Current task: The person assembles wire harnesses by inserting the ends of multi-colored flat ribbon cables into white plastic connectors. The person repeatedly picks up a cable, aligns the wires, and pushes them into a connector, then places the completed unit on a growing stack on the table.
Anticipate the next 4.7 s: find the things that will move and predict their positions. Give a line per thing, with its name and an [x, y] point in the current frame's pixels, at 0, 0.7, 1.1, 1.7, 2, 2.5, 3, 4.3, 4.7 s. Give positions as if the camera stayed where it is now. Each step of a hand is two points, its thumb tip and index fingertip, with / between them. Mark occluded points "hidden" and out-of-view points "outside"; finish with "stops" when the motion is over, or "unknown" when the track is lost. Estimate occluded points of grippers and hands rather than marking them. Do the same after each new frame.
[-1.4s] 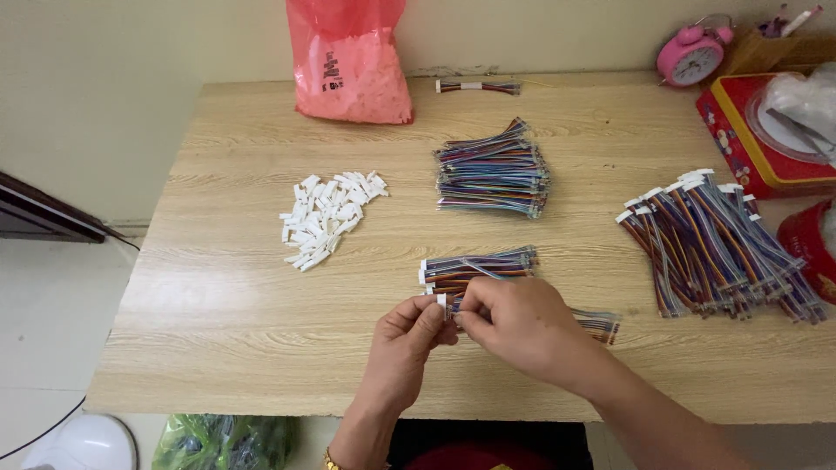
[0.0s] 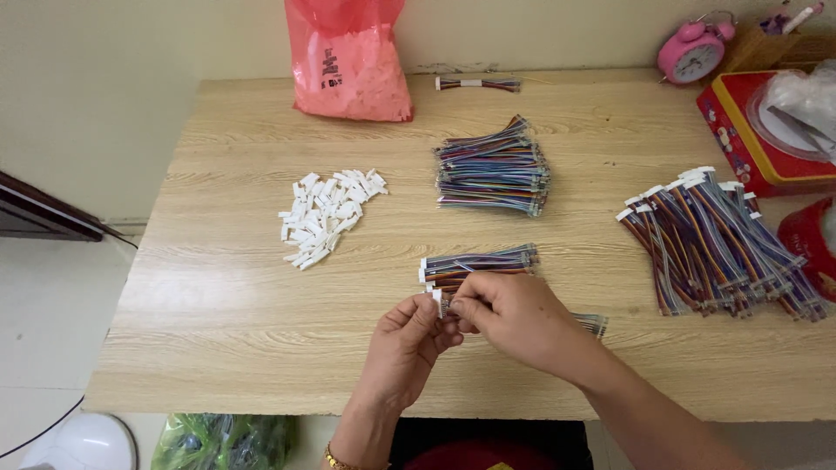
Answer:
multicolored ribbon cable with white connector: [448, 303] [449, 300] [450, 301] [453, 298] [453, 305] [452, 299] [450, 305] [447, 304] [476, 303]
loose blue-gray and white wire strip: [475, 272] [473, 267] [473, 266] [488, 264] [482, 269] [477, 269] [473, 274] [466, 272] [509, 272]
left hand: [426, 300]/[444, 305] [431, 301]/[446, 306] [437, 300]/[452, 303] [437, 301]/[448, 297] [436, 305]/[448, 304] [433, 300]/[445, 295] [434, 307]/[447, 305] [430, 306]/[441, 304] [403, 298]/[417, 296]
right hand: [452, 304]/[458, 313] [451, 306]/[463, 312] [451, 305]/[462, 311] [460, 312]/[475, 317] [460, 312]/[472, 320] [453, 312]/[467, 321] [454, 315]/[465, 326] [445, 317]/[457, 323] [507, 280]/[508, 265]

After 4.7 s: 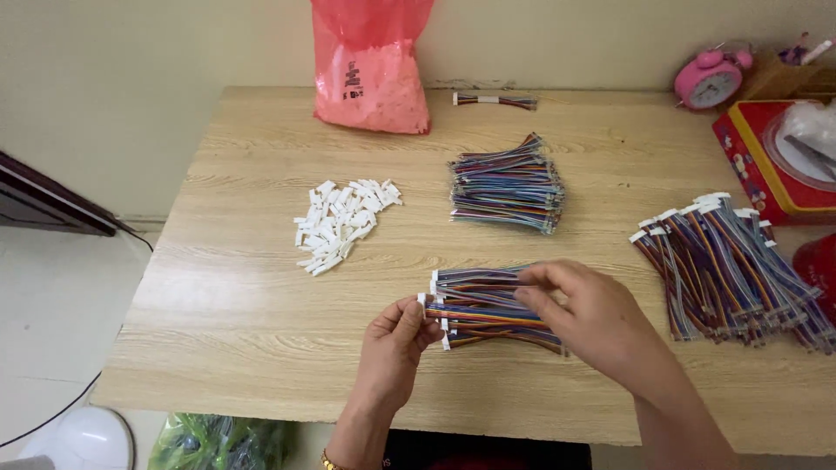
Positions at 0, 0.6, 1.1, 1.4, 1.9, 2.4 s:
loose blue-gray and white wire strip: [522, 283] [489, 274] [462, 280] [452, 289] [451, 290] [475, 310]
left hand: [413, 305]/[428, 303] [407, 301]/[408, 284] [477, 305]/[473, 291] [486, 306]/[484, 295] [448, 292]/[457, 296] [442, 292]/[451, 297]
right hand: [521, 291]/[521, 277] [526, 289]/[522, 297] [507, 293]/[502, 295] [503, 305]/[500, 306] [516, 302]/[513, 303] [514, 283]/[515, 269]

